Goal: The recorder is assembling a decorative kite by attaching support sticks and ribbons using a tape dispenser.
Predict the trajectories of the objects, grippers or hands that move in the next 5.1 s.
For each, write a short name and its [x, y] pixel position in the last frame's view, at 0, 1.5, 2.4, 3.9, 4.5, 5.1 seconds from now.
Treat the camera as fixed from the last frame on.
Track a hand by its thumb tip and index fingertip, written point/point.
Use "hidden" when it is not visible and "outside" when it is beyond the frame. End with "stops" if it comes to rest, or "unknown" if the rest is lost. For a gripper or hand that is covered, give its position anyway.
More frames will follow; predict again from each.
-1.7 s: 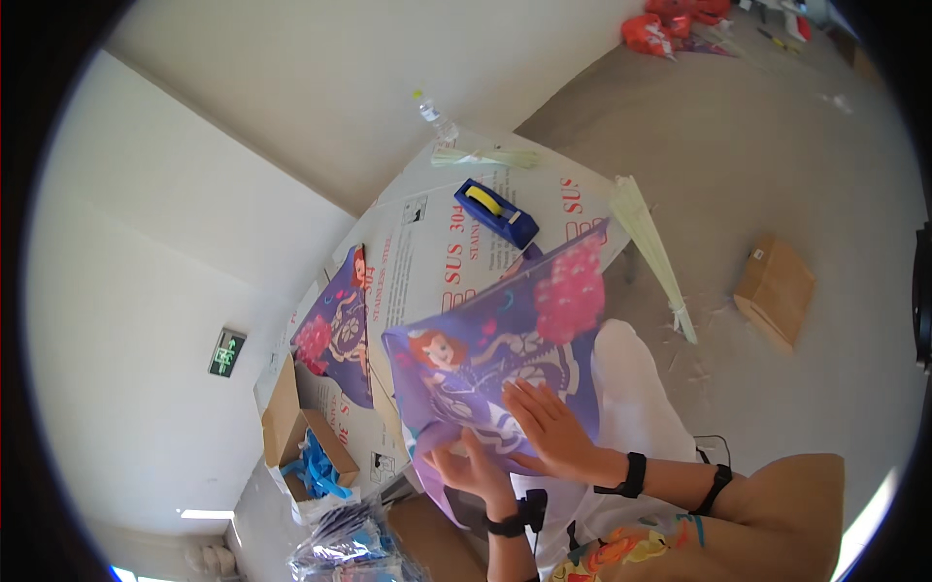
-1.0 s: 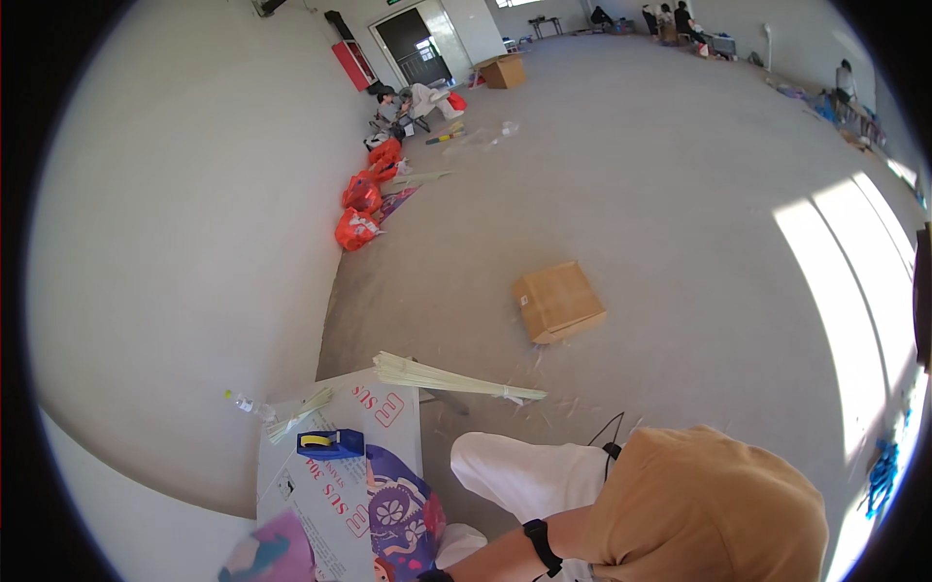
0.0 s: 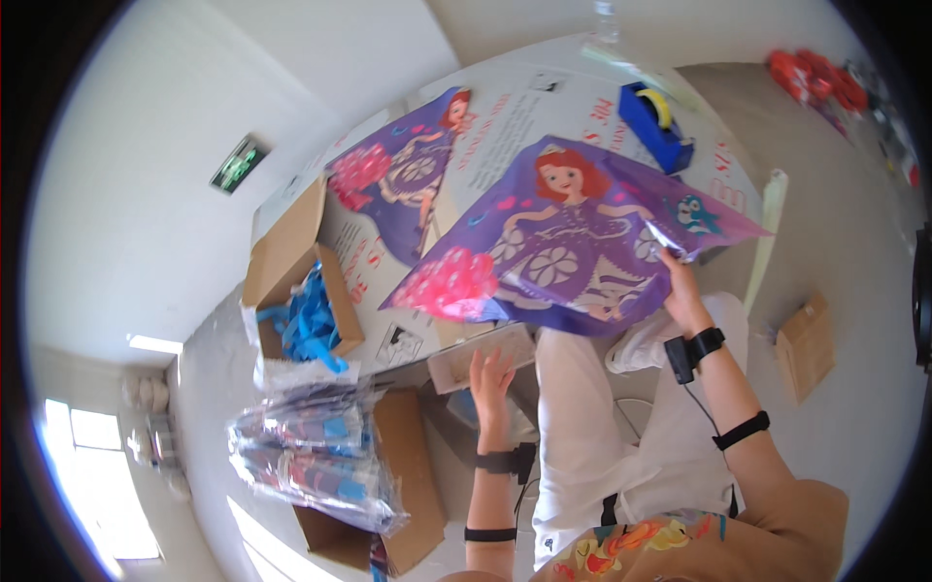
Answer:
purple princess kite: [571, 247] [564, 240] [564, 240] [581, 226] stops
narrow blue ribbon: hidden [648, 420] [689, 335] [712, 258] [715, 256] [707, 242]
left hand: [481, 360]/[474, 351] [598, 456]/[605, 445] [679, 300]/[680, 259] [692, 263]/[699, 235] stops
right hand: [659, 247]/[655, 240] [666, 398]/[641, 406] [705, 311]/[695, 323] [709, 250]/[706, 246] [722, 255]/[721, 248] [716, 256]/[713, 239]

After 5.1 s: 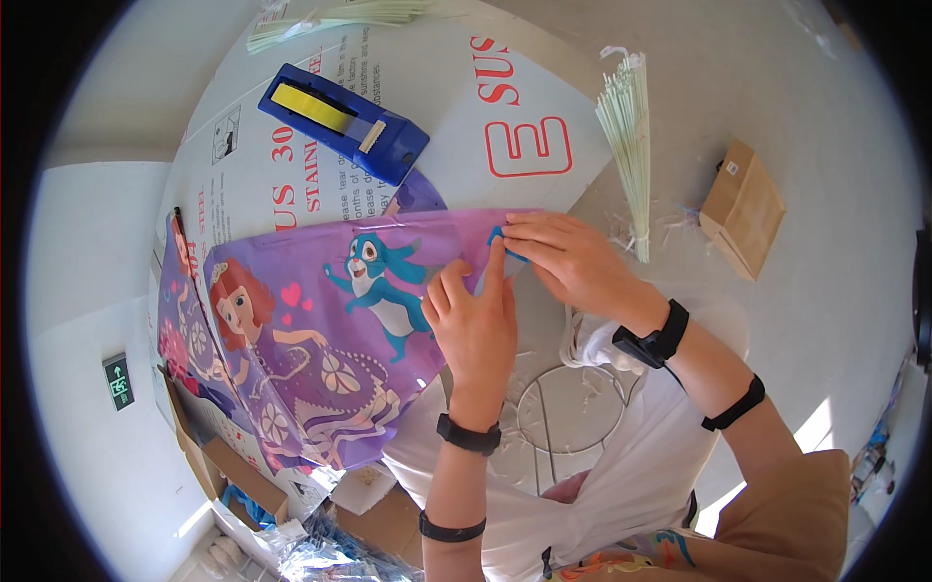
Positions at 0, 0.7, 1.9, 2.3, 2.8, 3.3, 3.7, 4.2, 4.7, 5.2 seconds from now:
purple princess kite: [338, 335] [313, 333] [312, 322] [309, 319] [306, 318] [307, 326] [307, 327] [322, 340] [330, 332] [330, 332]
narrow blue ribbon: [507, 244] [499, 240] [500, 237] [500, 238] [502, 239] [509, 245] [499, 240] [512, 280] [494, 271] [494, 271]
left hand: [501, 283]/[494, 243] [340, 136]/[350, 146] [425, 179]/[419, 179] [462, 249]/[464, 195] [472, 226]/[483, 187] [487, 215]/[487, 189] [439, 217]/[428, 192] [451, 301]/[433, 247] [286, 542]/[278, 535] [255, 471]/[248, 462]
right hand: [532, 259]/[511, 241] [522, 258]/[507, 241] [519, 255]/[507, 241] [523, 262]/[508, 244] [524, 258]/[504, 244] [519, 258]/[507, 247] [524, 261]/[507, 244] [535, 244]/[519, 237] [529, 252]/[512, 254] [509, 334]/[490, 337]

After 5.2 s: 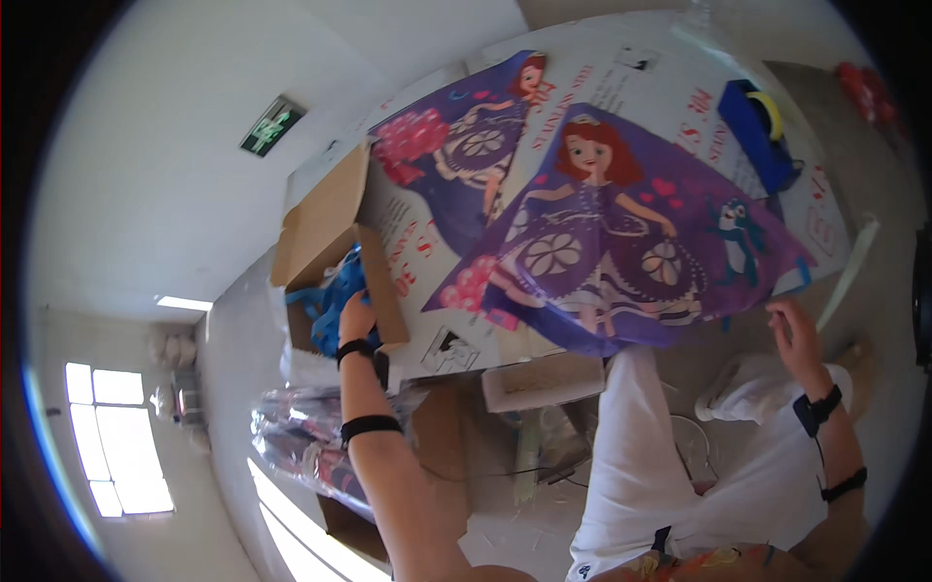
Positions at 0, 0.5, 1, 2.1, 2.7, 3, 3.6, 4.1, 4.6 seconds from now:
purple princess kite: [612, 240] [612, 240] [612, 240] [649, 239] [696, 239] [696, 239] [696, 239] [696, 239] [685, 228]
narrow blue ribbon: hidden [337, 308] [489, 392] [591, 385] [639, 387] [655, 420] [692, 413] [712, 441] [610, 383]
left hand: [369, 300]/[365, 288] [331, 312]/[326, 312] [494, 424]/[498, 413] [579, 470]/[580, 461] [715, 462]/[714, 456] [686, 449]/[696, 417] [621, 410]/[629, 399] [688, 433]/[699, 421] [574, 333]/[575, 336]
right hand: [778, 317]/[772, 310] [782, 146]/[783, 158] [789, 160]/[792, 172] [759, 217]/[763, 168] [719, 403]/[723, 329] [718, 466]/[734, 383] [756, 456]/[778, 395] [713, 448]/[761, 374] [605, 302]/[592, 253]

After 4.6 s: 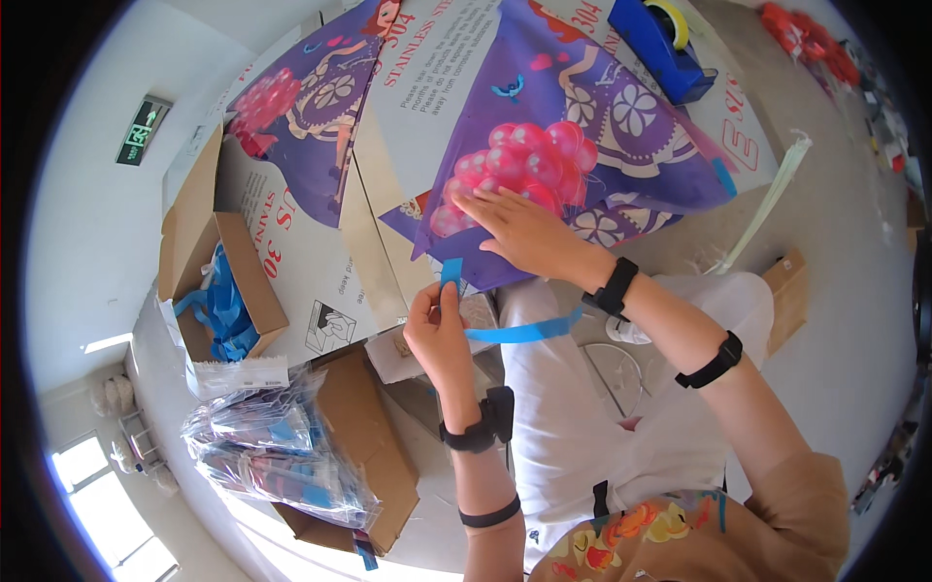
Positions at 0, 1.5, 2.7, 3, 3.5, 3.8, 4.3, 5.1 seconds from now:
narrow blue ribbon: [502, 332] [509, 304] [510, 307] stops
left hand: [449, 282]/[452, 285] [497, 297]/[480, 258] stops
right hand: [482, 241]/[455, 189] [481, 242]/[471, 173] [503, 195]/[499, 190] [492, 218]/[476, 213] [498, 220]/[468, 201] [485, 224]/[455, 215] [480, 227]/[466, 224] [480, 222]/[492, 184]

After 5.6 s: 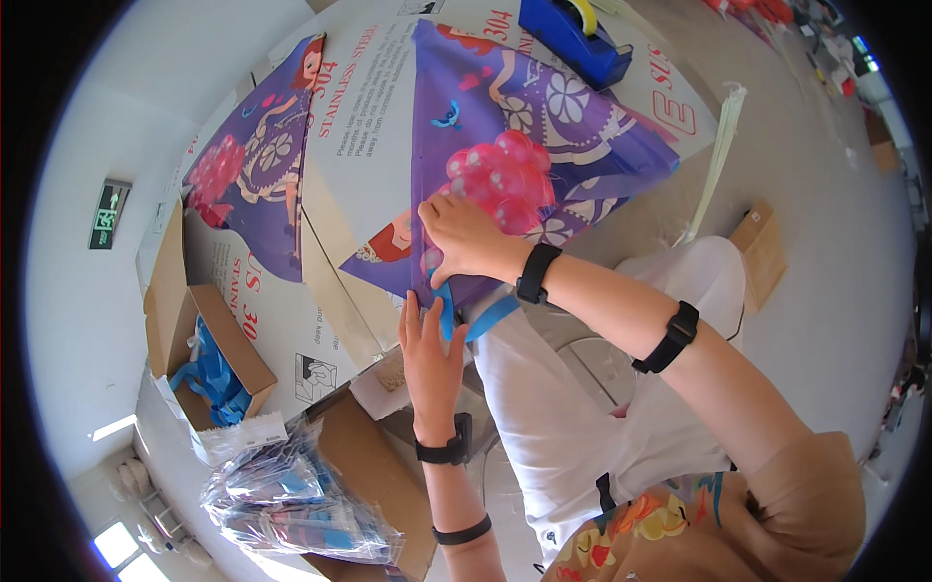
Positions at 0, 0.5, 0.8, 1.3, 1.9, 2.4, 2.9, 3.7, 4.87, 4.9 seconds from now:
purple princess kite: [517, 153] [514, 154] [507, 151] [498, 154] stops
narrow blue ribbon: [473, 323] [429, 302] stops
wide blue ribbon: hidden hidden hidden hidden [220, 398] [207, 470] [96, 418] [265, 517] [274, 405] [274, 401]
left hand: [462, 327]/[437, 295] [442, 268]/[427, 255] [543, 243]/[509, 194] [242, 412]/[226, 404] [228, 415]/[218, 410] [208, 506]/[202, 500] unknown
right hand: [438, 274]/[432, 220] [591, 256]/[594, 247] [628, 311]/[628, 300] [671, 307]/[666, 297] [687, 304]/[680, 302] [687, 303]/[679, 301] [691, 298]/[681, 294] [688, 292]/[677, 286] [691, 304]/[683, 300] [692, 304]/[684, 300]

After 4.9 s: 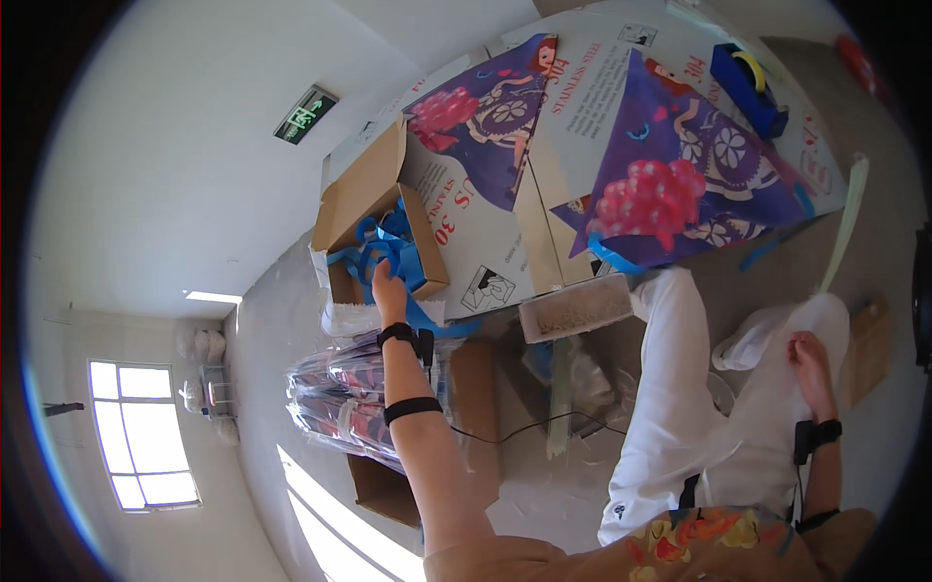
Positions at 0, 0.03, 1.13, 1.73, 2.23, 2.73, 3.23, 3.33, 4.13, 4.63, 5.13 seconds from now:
wide blue ribbon: [422, 313] [423, 310] [476, 361] [746, 335] [824, 434] [835, 440] [821, 442] [817, 432] [800, 300] [785, 262] [811, 261]
left hand: [393, 276]/[386, 259] [394, 274]/[387, 257] [440, 361]/[435, 365] [740, 378]/[746, 373] [784, 396]/[797, 383] [828, 457]/[827, 444] [820, 436]/[803, 437] [809, 416]/[791, 422] [750, 310]/[745, 306] [762, 280]/[766, 286] [783, 265]/[786, 276]
right hand: [800, 342]/[794, 337] [800, 343]/[795, 338] [794, 337]/[788, 333] [744, 409]/[769, 322] [875, 410]/[849, 395] [820, 435]/[851, 403] [801, 466]/[826, 416] [803, 456]/[810, 409] [805, 281]/[795, 279] [780, 276]/[775, 272] [807, 279]/[796, 259]

